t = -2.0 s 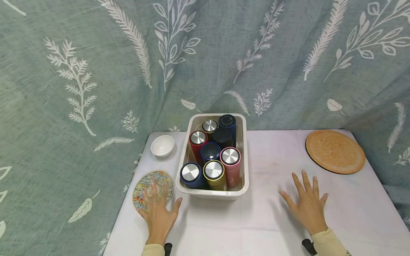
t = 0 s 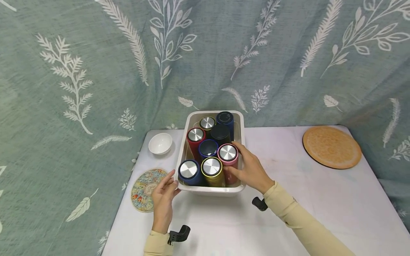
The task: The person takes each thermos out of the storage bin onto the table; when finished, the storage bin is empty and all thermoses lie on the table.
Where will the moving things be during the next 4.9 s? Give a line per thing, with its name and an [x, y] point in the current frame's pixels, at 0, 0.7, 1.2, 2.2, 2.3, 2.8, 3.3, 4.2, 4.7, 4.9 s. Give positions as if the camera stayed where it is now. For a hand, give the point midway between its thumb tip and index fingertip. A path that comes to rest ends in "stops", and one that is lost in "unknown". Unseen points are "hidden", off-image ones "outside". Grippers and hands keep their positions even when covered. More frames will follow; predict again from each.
pink thermos: [229, 163] [229, 163] [228, 163] [232, 159] [233, 157] [245, 146] [282, 142] [301, 150] [304, 144] [305, 142]
right hand: [221, 154] [220, 156] [218, 156] [223, 151] [224, 148] [243, 140] [279, 134] [297, 139] [304, 133] [304, 131]

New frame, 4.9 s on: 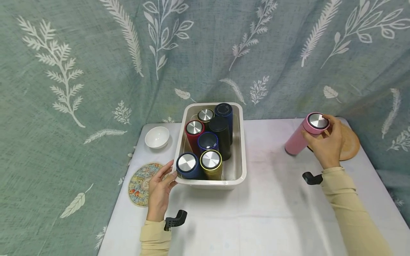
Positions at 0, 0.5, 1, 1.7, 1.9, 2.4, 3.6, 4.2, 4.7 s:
right hand: [304, 124] [302, 123] [301, 120] [300, 120] [299, 120] [307, 119] [250, 145] [226, 163] [213, 161]

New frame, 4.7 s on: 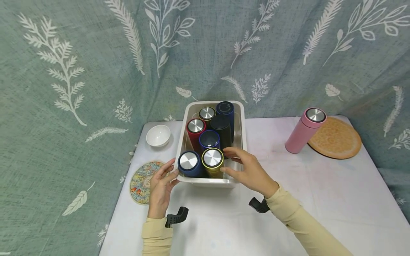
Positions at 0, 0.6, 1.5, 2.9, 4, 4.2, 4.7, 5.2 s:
gold thermos: [213, 164] [213, 164] [211, 164] [213, 166] [216, 166] [217, 164] [221, 160] [227, 156]
right hand: [214, 160] [207, 160] [202, 162] [204, 166] [207, 166] [208, 164] [212, 158] [221, 153]

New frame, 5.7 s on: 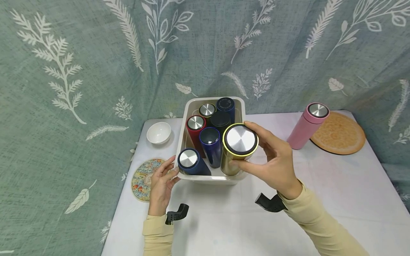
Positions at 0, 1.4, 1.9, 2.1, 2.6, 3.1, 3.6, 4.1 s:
gold thermos: [238, 149] [269, 138] [279, 136] [279, 138] [277, 138] [278, 138] [282, 135] [283, 132]
right hand: [232, 144] [273, 127] [283, 126] [282, 127] [275, 126] [276, 126] [278, 124] [279, 121]

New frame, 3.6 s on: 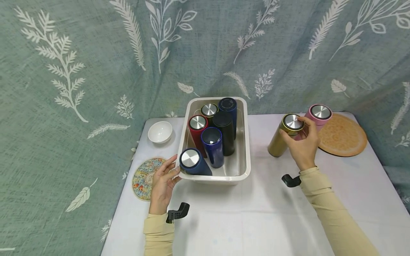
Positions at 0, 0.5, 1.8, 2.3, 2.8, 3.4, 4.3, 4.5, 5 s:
right hand: [281, 125] [282, 122] [282, 119] [281, 119] [282, 119] [286, 119] [276, 122] [264, 128] [237, 140]

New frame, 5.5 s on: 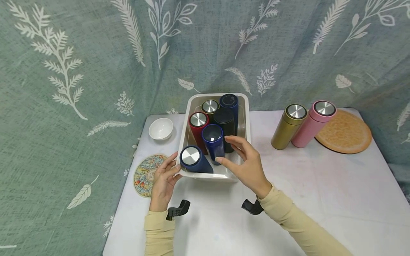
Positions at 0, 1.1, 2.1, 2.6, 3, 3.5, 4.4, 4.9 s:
navy thermos with silver lid: [194, 161] [194, 159] [194, 159] [194, 159] [194, 159] [196, 159] [200, 158] [202, 156]
right hand: [215, 149] [190, 157] [185, 158] [184, 159] [185, 160] [186, 160] [187, 159] [189, 157]

